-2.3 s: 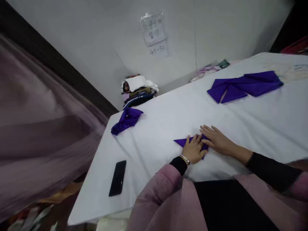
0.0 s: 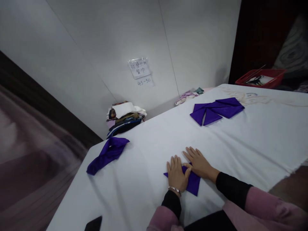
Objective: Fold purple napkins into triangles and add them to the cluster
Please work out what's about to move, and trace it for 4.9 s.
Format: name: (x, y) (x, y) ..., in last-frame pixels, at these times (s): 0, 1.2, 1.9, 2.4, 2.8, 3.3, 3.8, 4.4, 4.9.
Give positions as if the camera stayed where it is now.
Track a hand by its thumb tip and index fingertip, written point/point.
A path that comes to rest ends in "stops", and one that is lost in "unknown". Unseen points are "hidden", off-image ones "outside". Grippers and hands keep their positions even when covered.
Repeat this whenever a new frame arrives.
purple napkin folded into a triangle: (189, 177) (189, 177) (192, 175) (192, 185) (192, 190) (197, 182) (206, 164) (224, 158) (190, 157)
left hand: (189, 168)/(180, 157) (191, 168)/(181, 156) (191, 166)/(190, 162) (190, 173)/(187, 172) (195, 175)/(192, 173) (196, 163)/(192, 166) (201, 156)/(198, 155) (206, 146)/(203, 146) (173, 152)/(170, 153)
right hand: (184, 165)/(183, 152) (204, 168)/(204, 170) (201, 165)/(202, 168) (198, 168)/(198, 169) (196, 164)/(196, 166) (201, 178)/(194, 173) unknown

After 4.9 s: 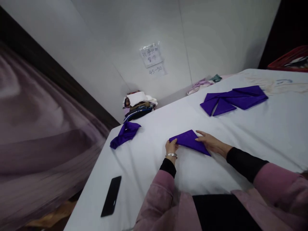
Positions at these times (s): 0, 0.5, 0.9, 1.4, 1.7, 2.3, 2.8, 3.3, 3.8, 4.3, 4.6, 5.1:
purple napkin folded into a triangle: (190, 141) (178, 145) (175, 145) (169, 145) stops
left hand: (177, 137)/(175, 138) (170, 148)/(170, 147) (168, 148)/(169, 146) (186, 147)/(181, 138) (186, 147)/(180, 138) (188, 147)/(180, 138) (160, 148)/(162, 146) (169, 149)/(169, 148) (168, 147)/(168, 151) (168, 151)/(170, 147) (169, 151)/(171, 147) (164, 152)/(167, 147)
right hand: (195, 140)/(194, 131) (192, 148)/(186, 141) (179, 157)/(176, 145) (180, 157)/(175, 144) (187, 160)/(183, 144) (196, 159)/(190, 143) (181, 151)/(180, 139) stops

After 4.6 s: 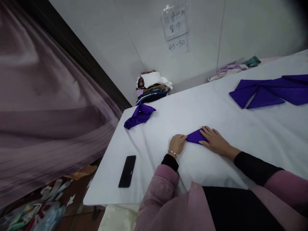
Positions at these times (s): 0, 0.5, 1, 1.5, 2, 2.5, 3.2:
purple napkin folded into a triangle: (198, 137) (198, 137) (198, 137) (198, 137) (198, 137) (213, 141) (278, 148)
left hand: (186, 140)/(188, 136) (179, 140)/(184, 136) (215, 149)/(207, 134) (202, 145)/(194, 133) (192, 134)/(192, 131) (195, 140)/(191, 138) (219, 143)/(217, 136)
right hand: (200, 142)/(198, 130) (200, 142)/(198, 131) (203, 142)/(199, 132) (199, 142)/(198, 131) (197, 142)/(197, 130) (208, 142)/(207, 126) (249, 151)/(231, 136)

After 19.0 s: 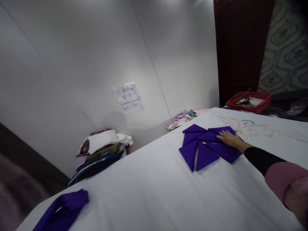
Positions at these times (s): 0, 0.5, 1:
right hand: (219, 137)/(216, 136) outside/(184, 228) outside

